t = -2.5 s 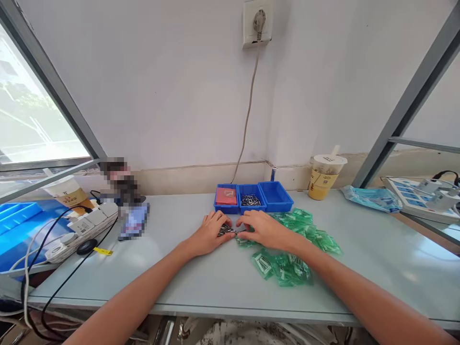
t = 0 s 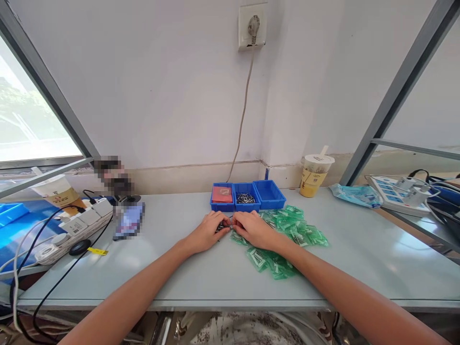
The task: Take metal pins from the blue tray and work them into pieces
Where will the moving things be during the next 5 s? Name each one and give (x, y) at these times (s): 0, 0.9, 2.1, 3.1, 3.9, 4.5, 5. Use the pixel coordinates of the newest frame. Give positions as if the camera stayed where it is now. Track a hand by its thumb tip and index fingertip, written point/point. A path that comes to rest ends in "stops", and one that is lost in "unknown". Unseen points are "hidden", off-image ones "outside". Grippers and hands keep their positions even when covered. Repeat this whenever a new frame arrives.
thin silver metal pin: hidden hidden (224, 215) (250, 195) (271, 225) (277, 225) (270, 224)
right hand: (235, 224)/(237, 228) (235, 222)/(237, 225) (231, 218)/(232, 223) (253, 186)/(254, 193) (274, 211)/(271, 212) (282, 226)/(275, 219) (275, 223)/(273, 226)

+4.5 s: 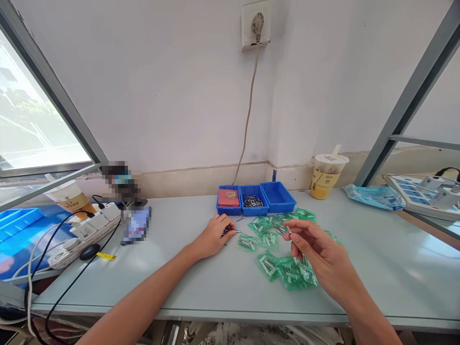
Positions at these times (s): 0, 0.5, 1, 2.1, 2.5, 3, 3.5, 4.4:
thin silver metal pin: (289, 232) (281, 231) (260, 216) (260, 203) hidden hidden hidden hidden
thin silver metal pin: (240, 219) (240, 219) (240, 219) (240, 219) (240, 219) (241, 222) (252, 219) (252, 207)
right hand: (295, 233)/(286, 225) (286, 229)/(284, 233) (262, 215)/(261, 220) (259, 198)/(264, 208) (250, 214)/(246, 214) (247, 223)/(247, 225) (254, 221)/(253, 223) (254, 206)/(251, 211)

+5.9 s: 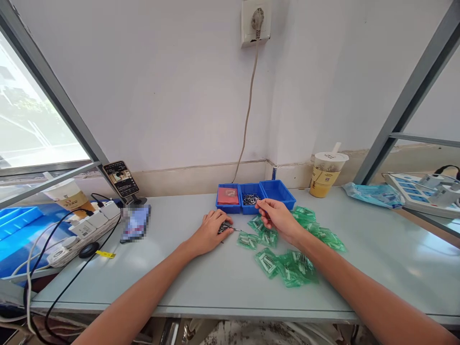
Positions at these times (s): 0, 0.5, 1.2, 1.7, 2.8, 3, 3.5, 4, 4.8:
thin silver metal pin: (257, 204) (246, 217) (240, 221) (237, 224) (248, 212) (250, 208) (248, 207) (250, 205) (254, 201)
right hand: (255, 199)/(258, 209) (245, 218)/(248, 221) (241, 230)/(242, 232) (244, 221)/(245, 225) (248, 213)/(249, 213) (253, 210)/(249, 213) (249, 208)/(246, 211) (250, 204)/(249, 213) (253, 201)/(248, 204)

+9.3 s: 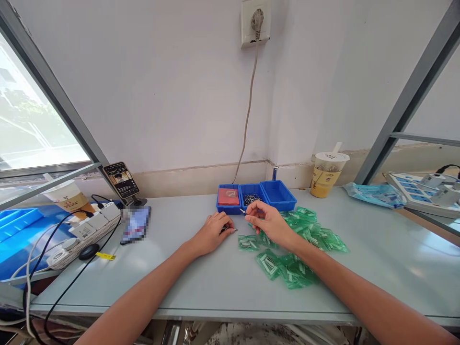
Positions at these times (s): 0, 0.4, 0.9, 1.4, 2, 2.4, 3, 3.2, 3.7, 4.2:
thin silver metal pin: (243, 212) (246, 208) (246, 205) (245, 209) (248, 205) (248, 204) (250, 204) (250, 205) (248, 207) (249, 210)
right hand: (245, 216)/(249, 215) (247, 211)/(246, 213) (249, 211)/(247, 212) (249, 211)/(250, 211) (250, 207)/(247, 212) (248, 209)/(250, 209) (248, 208)/(252, 214) (250, 206)/(250, 213) (247, 210)/(253, 213) (247, 212)/(252, 213)

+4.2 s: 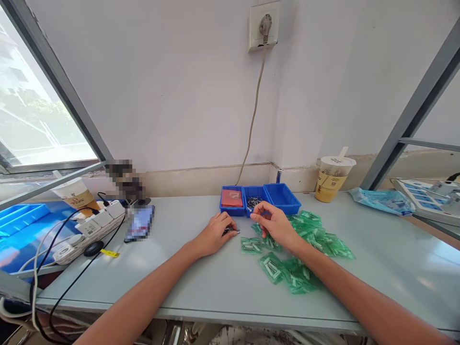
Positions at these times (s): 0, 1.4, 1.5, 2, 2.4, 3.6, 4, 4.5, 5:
thin silver metal pin: (252, 212) (248, 221) hidden hidden hidden (242, 222) stops
right hand: (251, 214)/(255, 215) (246, 221)/(248, 225) (243, 231)/(245, 235) (243, 236)/(244, 237) (243, 234)/(246, 236) (249, 220)/(249, 224) stops

